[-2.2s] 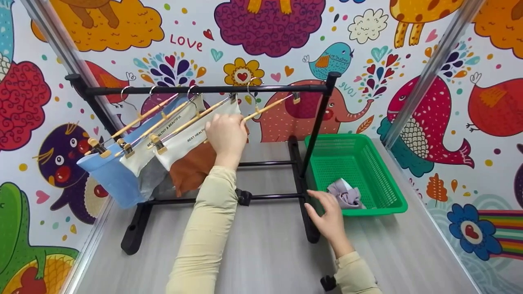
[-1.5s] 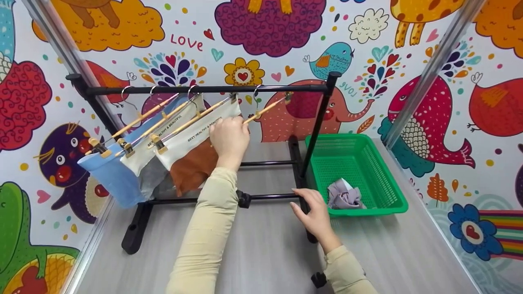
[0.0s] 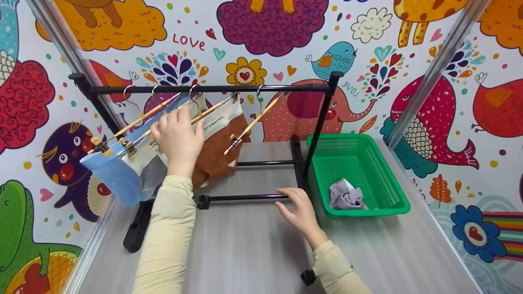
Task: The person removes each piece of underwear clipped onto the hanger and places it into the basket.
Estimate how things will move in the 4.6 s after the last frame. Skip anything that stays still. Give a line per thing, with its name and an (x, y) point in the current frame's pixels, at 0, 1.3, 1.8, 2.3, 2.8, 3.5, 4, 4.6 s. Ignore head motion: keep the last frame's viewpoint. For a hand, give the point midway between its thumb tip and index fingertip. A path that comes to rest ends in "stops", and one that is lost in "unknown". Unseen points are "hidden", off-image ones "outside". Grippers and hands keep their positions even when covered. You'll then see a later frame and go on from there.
wooden clip hanger: (203, 115) (200, 117) (199, 116) (198, 119) (203, 144) (226, 177) (237, 192) (249, 200)
brown underwear with cream waistband: (215, 149) (213, 150) (213, 149) (212, 151) (221, 170) (232, 193) (240, 202) (251, 206)
left hand: (194, 115) (181, 132) (180, 131) (178, 136) (183, 161) (204, 191) (214, 203) (227, 207)
right hand: (276, 200) (266, 183) (266, 176) (268, 166) (270, 164) (275, 167) (276, 177) (291, 188)

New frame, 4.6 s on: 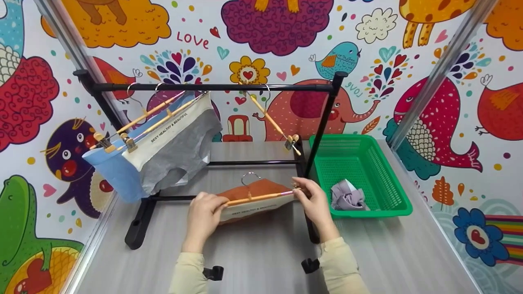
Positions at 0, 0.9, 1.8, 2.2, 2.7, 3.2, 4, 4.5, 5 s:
wooden clip hanger: (251, 198) (266, 208) (265, 204) (265, 200) (269, 197) (272, 199) (278, 202) stops
brown underwear with cream waistband: (253, 205) (267, 204) (267, 205) (271, 215) stops
left hand: (228, 206) (245, 212) (244, 208) (243, 205) (248, 202) (251, 203) (257, 205) stops
right hand: (293, 188) (310, 204) (307, 198) (306, 194) (311, 190) (301, 191) (286, 203) (286, 205) (287, 206)

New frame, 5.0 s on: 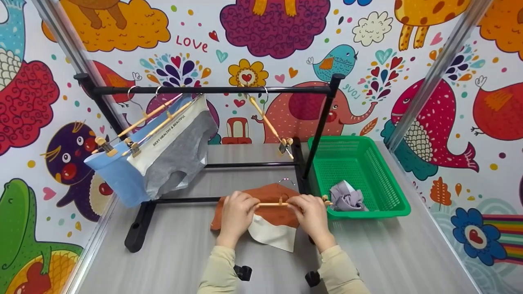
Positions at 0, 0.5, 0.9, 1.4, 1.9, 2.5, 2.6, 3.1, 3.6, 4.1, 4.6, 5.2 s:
left hand: (259, 207) (254, 196) (246, 195) (245, 200) (245, 201) (245, 198) (245, 197) (246, 200) (245, 201) (249, 201) (259, 210) (257, 213)

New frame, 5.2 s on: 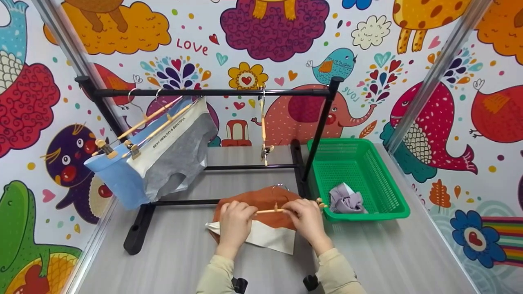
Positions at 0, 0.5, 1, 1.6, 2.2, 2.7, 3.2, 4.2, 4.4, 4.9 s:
wooden clip hanger: (276, 211) (272, 211) (262, 211) (241, 212) (236, 213) (237, 214) (238, 215) (237, 216) stops
brown underwear with cream waistband: (266, 221) (266, 221) (266, 221) (266, 221) (266, 221) (260, 219) (261, 220) (262, 221) (262, 220) (275, 214)
left hand: (257, 215) (251, 216) (243, 219) (223, 224) (219, 226) (220, 228) (221, 228) (219, 230) stops
right hand: (282, 214) (278, 214) (275, 216) (275, 222) (267, 229) (267, 232) (269, 235) (275, 237) (278, 232) (294, 204)

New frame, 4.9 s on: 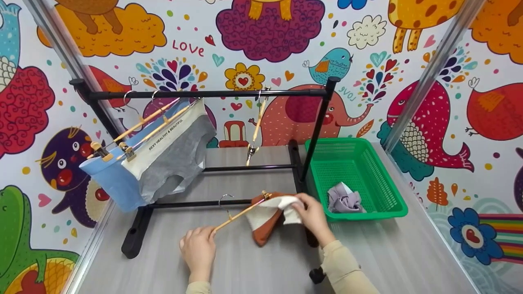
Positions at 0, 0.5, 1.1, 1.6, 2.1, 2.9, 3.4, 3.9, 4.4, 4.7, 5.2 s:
wooden clip hanger: (231, 219) (230, 222) (222, 226) (211, 226) (207, 225) (200, 213) (196, 202) (192, 190) (192, 181) (193, 173) (197, 162)
brown underwear with cream waistband: (273, 215) (303, 189) (343, 172) (353, 182) (349, 192) (354, 192) stops
left hand: (214, 234) (212, 237) (204, 244) (194, 245) (190, 243) (183, 232) (177, 220) (173, 207) (171, 197) (172, 189) (175, 178)
right hand: (292, 205) (324, 175) (365, 159) (374, 169) (363, 187) (354, 197) (354, 198) (350, 202) (354, 198) (354, 197) (349, 198)

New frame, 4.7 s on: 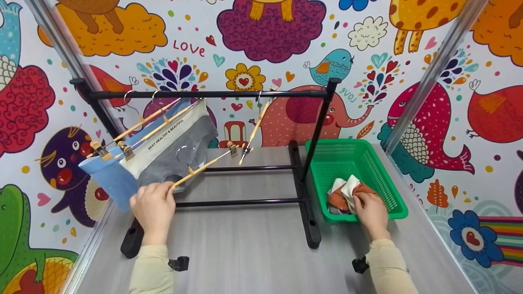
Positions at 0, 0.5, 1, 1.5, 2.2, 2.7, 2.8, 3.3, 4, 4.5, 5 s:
wooden clip hanger: (193, 173) (196, 163) (202, 145) (207, 132) (215, 122) (218, 121) (219, 121) (222, 123) (217, 123) stops
left hand: (172, 189) (175, 178) (181, 159) (187, 147) (196, 136) (202, 134) (203, 134) (205, 137) (191, 134) (155, 132) (137, 139)
right hand: (354, 199) (349, 200) (341, 201) (332, 202) (312, 198) (299, 199) (298, 199) (293, 198) (288, 197) (288, 201) (284, 206)

